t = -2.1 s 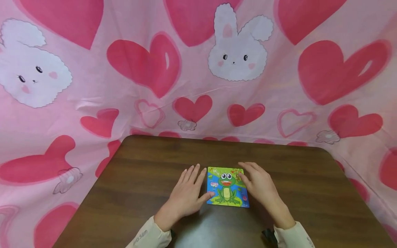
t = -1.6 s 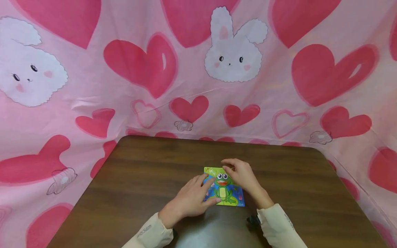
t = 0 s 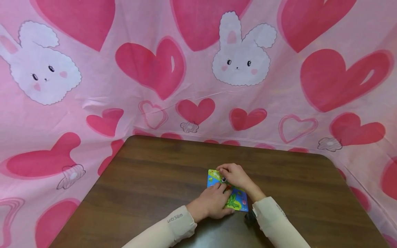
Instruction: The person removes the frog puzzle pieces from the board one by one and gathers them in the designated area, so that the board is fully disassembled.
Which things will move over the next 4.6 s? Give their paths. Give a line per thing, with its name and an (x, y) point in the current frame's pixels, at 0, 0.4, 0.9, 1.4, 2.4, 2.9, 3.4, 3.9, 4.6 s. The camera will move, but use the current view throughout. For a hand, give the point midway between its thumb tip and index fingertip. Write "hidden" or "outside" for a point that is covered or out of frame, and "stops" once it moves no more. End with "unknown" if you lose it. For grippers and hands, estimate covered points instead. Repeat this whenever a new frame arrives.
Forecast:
green and blue corner puzzle piece: (213, 176) (213, 176) (213, 176) (213, 176) (212, 176) (212, 177) (213, 177) (220, 173) (242, 169)
right hand: (218, 172) (215, 171) (212, 171) (211, 171) (211, 172) (211, 171) (211, 175) (218, 168) (241, 163)

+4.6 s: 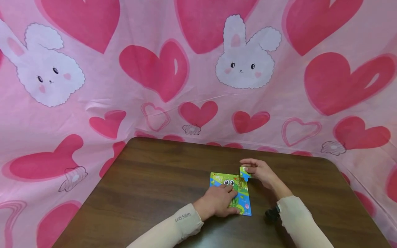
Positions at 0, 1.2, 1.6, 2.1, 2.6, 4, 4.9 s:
green and blue corner puzzle piece: (245, 172) (265, 183) stops
right hand: (244, 166) (264, 177) (265, 179) (266, 180) (269, 178) (244, 171) (229, 171)

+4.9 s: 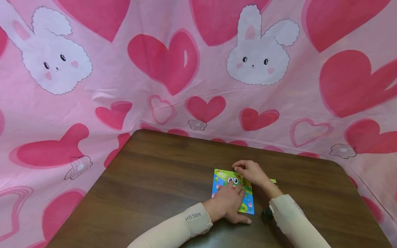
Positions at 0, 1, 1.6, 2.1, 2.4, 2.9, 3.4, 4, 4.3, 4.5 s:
puzzle piece with frog eyes: (233, 178) (233, 179) (232, 179) (233, 179) (233, 179) (233, 178) (233, 177) (242, 173) (254, 172) (260, 174)
right hand: (235, 169) (229, 170) (228, 171) (232, 175) (233, 175) (234, 174) (234, 173) (243, 167) (254, 166) (261, 167)

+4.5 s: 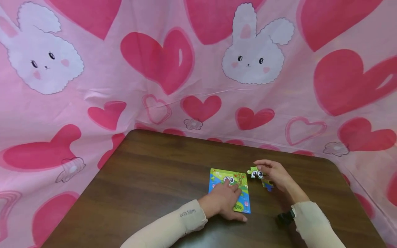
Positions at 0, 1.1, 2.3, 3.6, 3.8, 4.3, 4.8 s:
puzzle piece with frog eyes: (256, 173) (290, 181) (292, 183) stops
right hand: (257, 166) (289, 175) (292, 176) (295, 178) (295, 177) (293, 174) (284, 168)

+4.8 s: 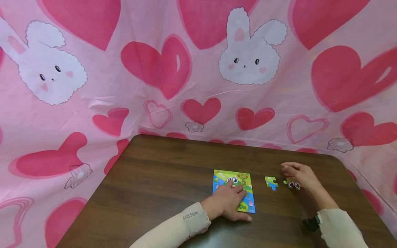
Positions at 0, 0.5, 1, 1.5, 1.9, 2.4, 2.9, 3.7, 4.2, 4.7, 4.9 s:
right hand: (286, 167) (272, 164) (256, 164) (249, 166) (246, 167) (244, 169) (243, 170) stops

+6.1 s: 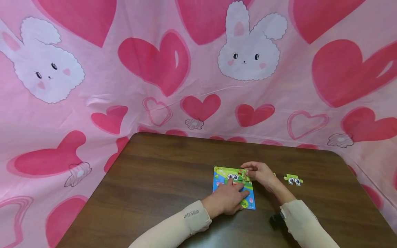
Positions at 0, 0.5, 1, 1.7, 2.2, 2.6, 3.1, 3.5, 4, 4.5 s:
green corner puzzle piece with tree: (243, 175) (249, 172) (261, 169) (280, 169) (292, 172) (304, 174) (314, 181) stops
right hand: (244, 171) (250, 166) (263, 162) (280, 161) (293, 164) (305, 168) (316, 173) (313, 176) (318, 178) (321, 178)

